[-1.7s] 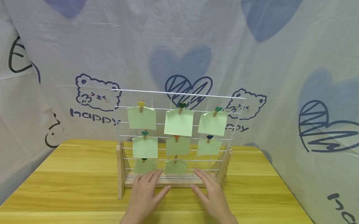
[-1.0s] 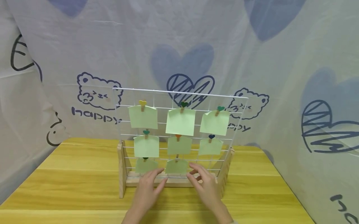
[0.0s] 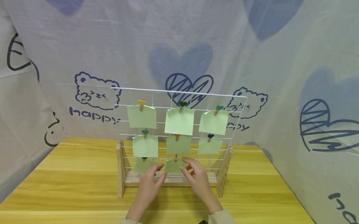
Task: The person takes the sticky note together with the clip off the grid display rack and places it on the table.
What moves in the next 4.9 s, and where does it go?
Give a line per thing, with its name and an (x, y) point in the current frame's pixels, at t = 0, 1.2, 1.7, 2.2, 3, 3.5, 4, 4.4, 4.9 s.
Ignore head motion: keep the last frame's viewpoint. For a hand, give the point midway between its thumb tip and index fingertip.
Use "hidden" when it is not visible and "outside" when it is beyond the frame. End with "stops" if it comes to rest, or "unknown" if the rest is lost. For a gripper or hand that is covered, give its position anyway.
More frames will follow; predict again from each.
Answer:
light green sticky note: (175, 166) (175, 166) (175, 166) (174, 168) (174, 168) (176, 169) (176, 170) (178, 173) (179, 176)
white heart wooden clip: (176, 158) (176, 158) (176, 158) (176, 159) (176, 159) (178, 159) (179, 158) (183, 159) (189, 162)
right hand: (180, 161) (176, 158) (175, 157) (175, 155) (175, 156) (176, 155) (178, 155) (182, 155) (189, 160)

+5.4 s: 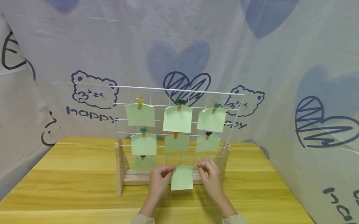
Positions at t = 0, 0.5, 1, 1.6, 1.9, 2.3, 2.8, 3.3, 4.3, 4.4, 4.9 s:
light green sticky note: (182, 178) (186, 182) (192, 185) (200, 189) (205, 192) (210, 198) (215, 200) (219, 204) (223, 207) stops
white heart wooden clip: (195, 167) (202, 174) (208, 182) (217, 187) (220, 190) (226, 194) (228, 197) (231, 196) stops
left hand: (173, 167) (177, 170) (182, 173) (189, 177) (193, 180) (198, 185) (203, 188) (206, 191) (208, 195) stops
right hand: (195, 164) (200, 170) (206, 176) (214, 180) (218, 183) (223, 186) (225, 190) stops

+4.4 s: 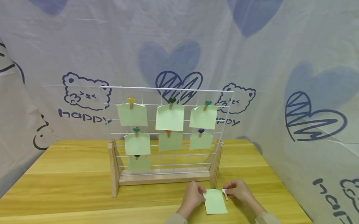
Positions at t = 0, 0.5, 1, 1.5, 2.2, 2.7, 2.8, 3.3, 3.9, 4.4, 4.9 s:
left hand: (203, 193) (203, 193) (201, 192) (200, 186) (196, 181) (189, 177) (187, 175) (182, 172) (171, 168) (161, 167) (151, 166)
right hand: (221, 187) (222, 187) (221, 184) (220, 180) (214, 174) (206, 171) (204, 170) (193, 167) (180, 163) (167, 161) (156, 161)

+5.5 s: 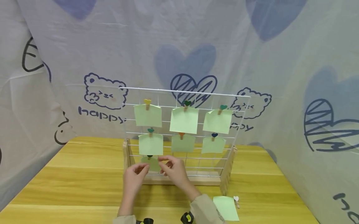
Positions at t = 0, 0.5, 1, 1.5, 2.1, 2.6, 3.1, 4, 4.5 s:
right hand: (158, 158) (155, 157) (152, 157) (151, 155) (149, 153) (149, 153) (149, 154) (152, 154) (154, 154)

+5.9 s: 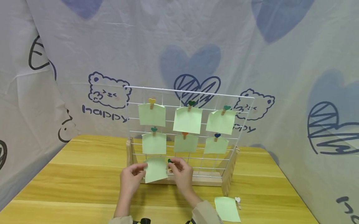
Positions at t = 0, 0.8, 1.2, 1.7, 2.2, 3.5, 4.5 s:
light green sticky note: (156, 170) (164, 172) (169, 175) (175, 177) (182, 181) (194, 190) (198, 195)
dark green heart wooden clip: (170, 162) (181, 166) (189, 170) (196, 175) (203, 180) (208, 188) (209, 194)
left hand: (147, 165) (155, 168) (160, 169) (167, 171) (174, 175) (186, 183) (189, 188)
right hand: (169, 159) (179, 164) (186, 167) (193, 172) (199, 176) (207, 183) (207, 188)

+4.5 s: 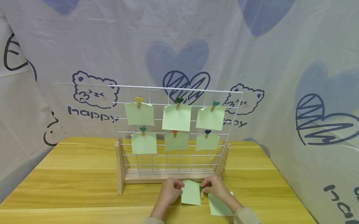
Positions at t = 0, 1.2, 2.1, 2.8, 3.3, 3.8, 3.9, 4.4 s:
left hand: (182, 186) (182, 188) (180, 183) (178, 177) (175, 174) (176, 170) (177, 170) (179, 165)
right hand: (200, 184) (201, 185) (198, 181) (196, 175) (192, 172) (191, 169) (192, 168) (196, 159)

